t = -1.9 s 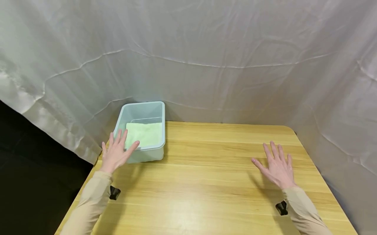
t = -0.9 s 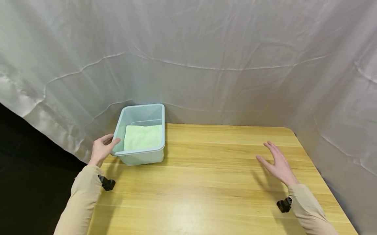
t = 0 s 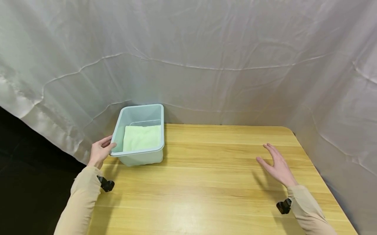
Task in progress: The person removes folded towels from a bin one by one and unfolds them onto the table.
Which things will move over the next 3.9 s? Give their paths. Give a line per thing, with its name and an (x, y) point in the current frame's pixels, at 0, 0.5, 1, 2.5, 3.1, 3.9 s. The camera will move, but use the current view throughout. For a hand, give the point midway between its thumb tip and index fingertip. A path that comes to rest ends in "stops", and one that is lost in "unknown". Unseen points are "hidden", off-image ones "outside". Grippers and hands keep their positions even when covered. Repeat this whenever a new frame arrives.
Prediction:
light blue plastic bin: (140, 134) (141, 136) (145, 137) (175, 148) (186, 152) (197, 156)
light green towel: (142, 138) (144, 139) (148, 140) (175, 154) (186, 159) (196, 163)
left hand: (116, 139) (117, 141) (121, 143) (149, 154) (161, 158) (172, 163)
right hand: (262, 151) (261, 152) (260, 152) (242, 147) (227, 145) (208, 141)

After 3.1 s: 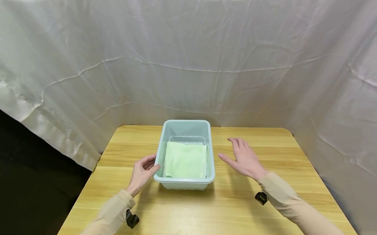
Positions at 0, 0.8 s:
light blue plastic bin: (186, 154) (196, 157)
light green towel: (186, 161) (195, 165)
left hand: (160, 160) (171, 165)
right hand: (225, 146) (207, 142)

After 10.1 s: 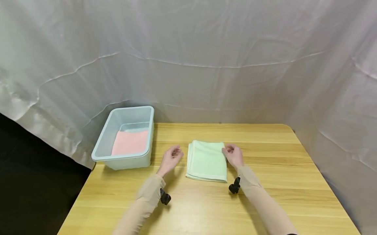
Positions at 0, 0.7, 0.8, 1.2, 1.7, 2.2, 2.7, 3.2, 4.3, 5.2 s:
left hand: (183, 150) (187, 155) (187, 155) (187, 154) (190, 154) (192, 155) (190, 155) (189, 156) (188, 157) (170, 155)
right hand: (225, 147) (206, 158) (204, 158) (199, 157) (199, 157) (198, 156) (196, 157) (194, 158) (195, 161) (228, 152)

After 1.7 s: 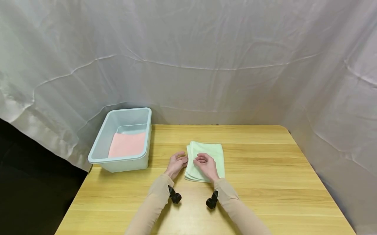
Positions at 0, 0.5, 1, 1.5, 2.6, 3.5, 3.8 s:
left hand: (187, 156) (189, 156) (188, 156) (187, 157) (186, 158) (168, 156) (166, 156)
right hand: (196, 158) (195, 158) (194, 158) (192, 159) (193, 162) (225, 153) (238, 160)

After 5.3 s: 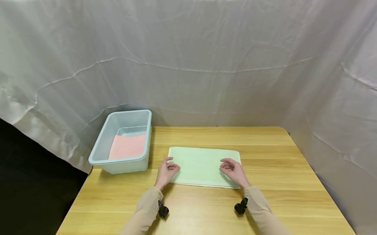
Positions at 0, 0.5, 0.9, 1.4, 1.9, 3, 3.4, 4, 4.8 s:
left hand: (177, 162) (179, 161) (183, 164) (184, 162) (187, 161) (189, 151) (194, 148) (188, 150) (179, 159)
right hand: (222, 165) (221, 168) (221, 169) (221, 172) (219, 174) (209, 178) (207, 180) (202, 177) (188, 171)

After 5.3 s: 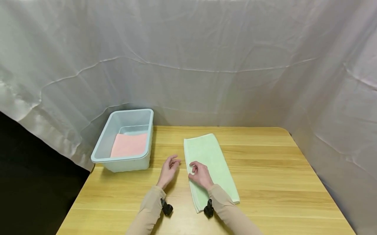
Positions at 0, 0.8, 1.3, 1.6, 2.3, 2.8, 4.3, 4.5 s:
light green towel: (210, 170) (210, 170) (210, 171) (208, 171) (227, 173) (226, 172) (224, 170) (224, 170)
left hand: (179, 159) (178, 159) (183, 161) (190, 163) (191, 164) (194, 163) (192, 166) (192, 166)
right hand: (191, 171) (192, 169) (195, 165) (207, 159) (266, 162) (254, 159) (249, 144) (247, 147)

